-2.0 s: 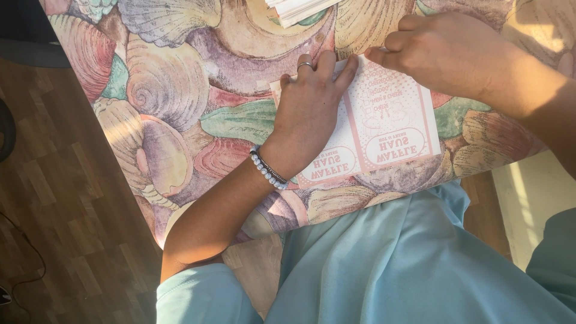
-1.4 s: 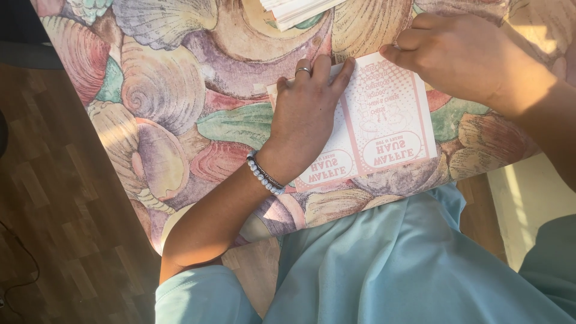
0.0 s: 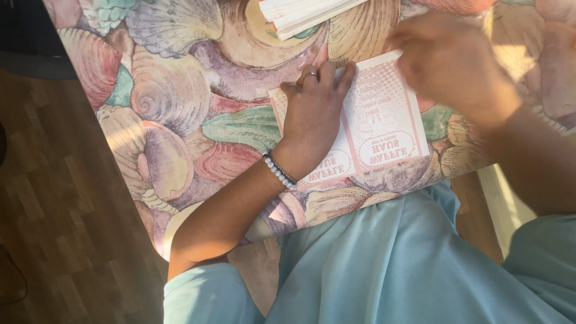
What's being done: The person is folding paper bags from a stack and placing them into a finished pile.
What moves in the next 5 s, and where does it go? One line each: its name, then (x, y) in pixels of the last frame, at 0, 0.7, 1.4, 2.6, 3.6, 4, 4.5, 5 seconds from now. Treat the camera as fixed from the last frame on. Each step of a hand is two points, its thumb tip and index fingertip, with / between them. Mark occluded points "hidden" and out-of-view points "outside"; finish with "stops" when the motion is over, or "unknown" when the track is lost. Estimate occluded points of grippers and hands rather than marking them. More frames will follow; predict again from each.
orange and white Waffle Haus paper bag sheet: (351, 122) (349, 124) (356, 121) (369, 46) (354, 130) stops
left hand: (322, 95)/(346, 64) (285, 108)/(307, 72) (363, 100)/(356, 55) (350, 52)/(345, 60) (303, 109)/(290, 81) (304, 109)/(290, 78) (305, 107)/(289, 69) (302, 110)/(291, 80)
right hand: (406, 47)/(394, 43) (328, 79)/(334, 94) (445, 28)/(422, 20) (318, 0)/outside (296, 73)/(296, 68) (297, 73)/(298, 66) (299, 72)/(313, 78) (311, 84)/(316, 83)

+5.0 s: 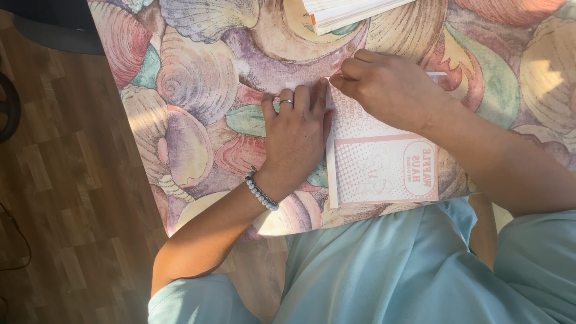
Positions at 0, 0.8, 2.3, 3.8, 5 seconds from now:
left hand: (329, 111)/(322, 79) (331, 108)/(322, 76) (334, 105)/(355, 72) (352, 107)/(371, 72) (357, 96)/(377, 70)
right hand: (342, 84)/(347, 84) (336, 81)/(353, 84) (430, 81)/(401, 77) (428, 78)/(402, 77) (411, 76)/(391, 73)

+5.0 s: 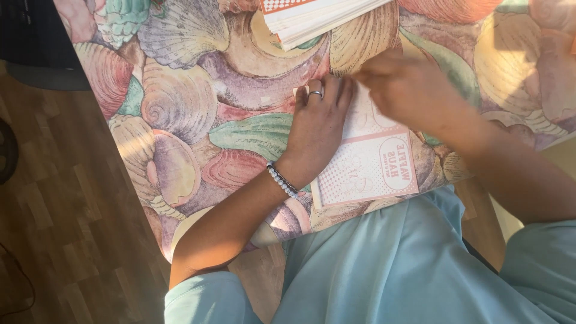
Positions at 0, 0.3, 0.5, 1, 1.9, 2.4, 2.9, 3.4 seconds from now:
orange and white Waffle Haus paper bag sheet: (362, 138) (358, 138) (358, 137) (361, 139) (406, 67) (400, 96) (383, 95) (348, 99)
left hand: (329, 103)/(343, 77) (315, 105)/(328, 81) (313, 105)/(330, 79) (331, 108)/(324, 84) (327, 82)/(330, 69) (331, 86)/(328, 81) (327, 74)/(322, 59) (310, 81)/(307, 48)
right hand: (375, 79)/(357, 78) (409, 75)/(390, 76) (404, 78)/(389, 73) (403, 79)/(384, 74) (429, 60)/(448, 25) (436, 83)/(474, 22) (435, 70)/(427, 82) (333, 70)/outside

